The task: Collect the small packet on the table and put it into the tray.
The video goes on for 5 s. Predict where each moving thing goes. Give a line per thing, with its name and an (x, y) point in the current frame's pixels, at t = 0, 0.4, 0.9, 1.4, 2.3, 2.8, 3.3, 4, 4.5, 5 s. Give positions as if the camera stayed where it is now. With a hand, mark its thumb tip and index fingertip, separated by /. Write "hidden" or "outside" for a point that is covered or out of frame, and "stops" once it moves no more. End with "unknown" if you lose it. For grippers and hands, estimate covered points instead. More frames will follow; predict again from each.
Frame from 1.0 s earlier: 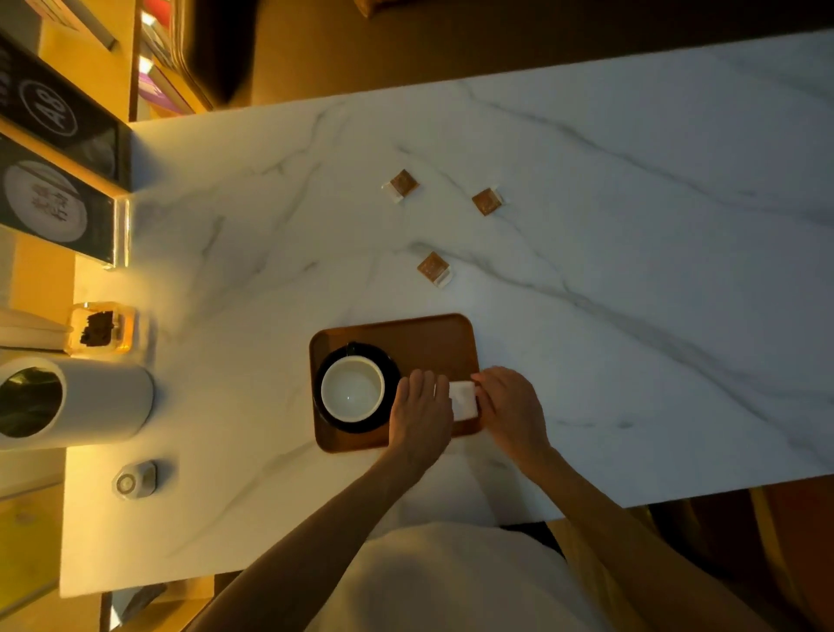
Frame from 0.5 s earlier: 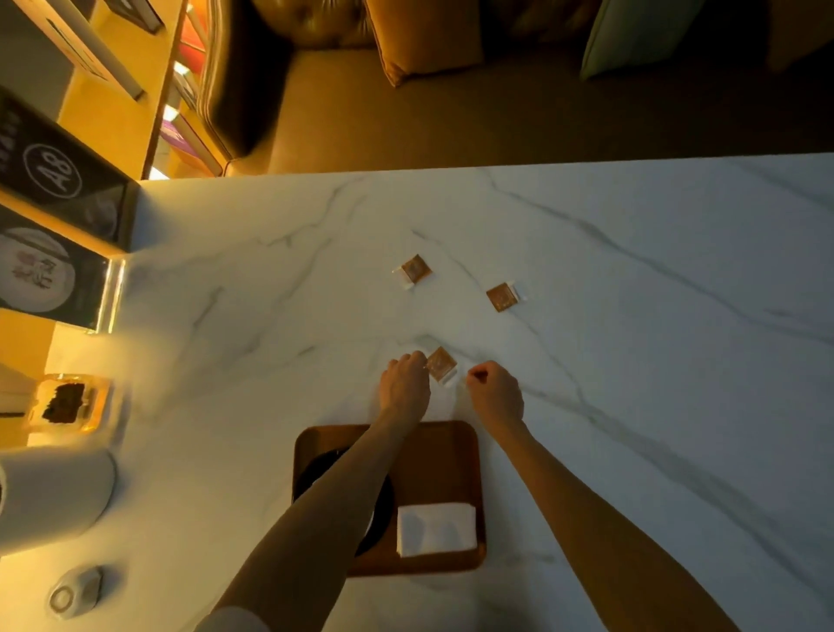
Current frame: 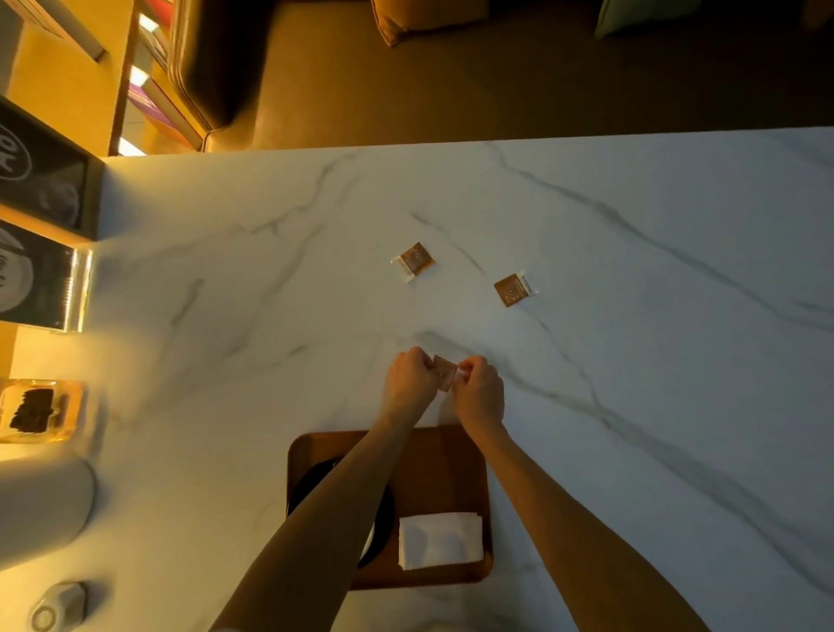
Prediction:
small brown packet: (444, 373) (435, 380) (374, 372) (365, 314) (357, 326) (364, 321) (363, 321) (359, 325) (382, 298) (388, 288)
small brown packet: (414, 259) (414, 259) (414, 259) (407, 261) (361, 319) (364, 319) (363, 318) (361, 321) (384, 297) (390, 287)
small brown packet: (512, 289) (512, 289) (512, 289) (512, 289) (512, 289) (502, 291) (493, 292) (361, 305) (382, 295) (389, 284)
left hand: (432, 368)/(430, 368) (437, 398)/(423, 382) (370, 366)/(375, 361) (358, 310)/(360, 309) (348, 324)/(363, 318) (352, 317)/(360, 312) (352, 318)/(360, 311) (344, 309)/(359, 314) (369, 302)/(380, 296) (384, 296)/(380, 286)
right hand: (461, 370)/(465, 366) (446, 378)/(454, 366) (402, 354)/(390, 333) (411, 251)/(406, 249) (366, 310)/(373, 306) (475, 277)/(472, 271) (498, 290)/(505, 284) (367, 293)/(352, 277) (379, 304)/(380, 292) (397, 285)/(390, 273)

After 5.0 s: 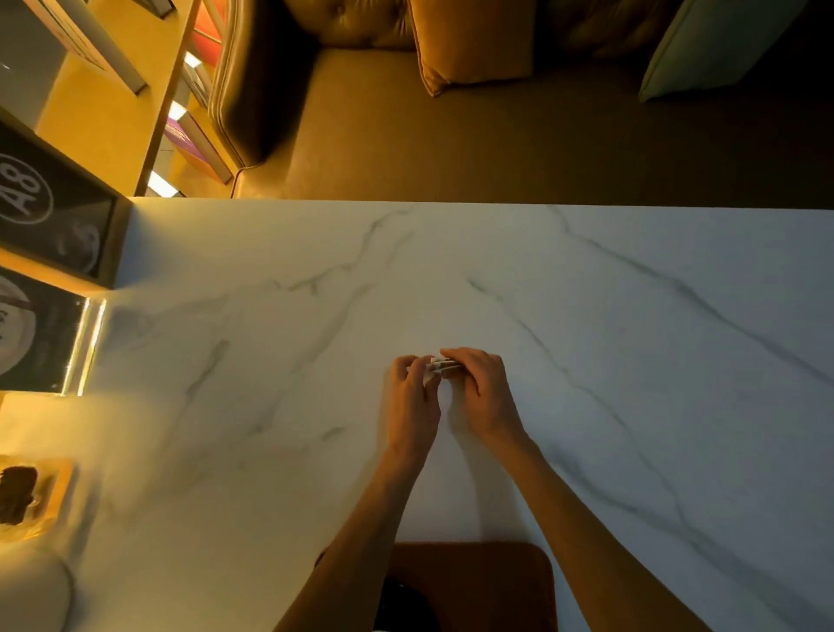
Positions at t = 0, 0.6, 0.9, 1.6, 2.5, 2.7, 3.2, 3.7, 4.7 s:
small brown packet: (443, 367) (446, 360) (447, 363) (446, 364) outside outside outside outside (504, 612)
small brown packet: (443, 365) (446, 353) (447, 360) (446, 361) outside outside outside outside (504, 612)
small brown packet: (443, 362) (446, 347) (446, 356) (447, 359) outside outside outside outside (509, 622)
left hand: (437, 377)/(432, 363) (433, 369)/(425, 345) (429, 371)/(421, 350) (427, 370)/(426, 363) outside outside outside outside outside/(489, 593)
right hand: (454, 366)/(446, 351) (451, 370)/(467, 332) (462, 370)/(468, 342) (475, 366)/(459, 348) outside outside outside outside outside/(511, 595)

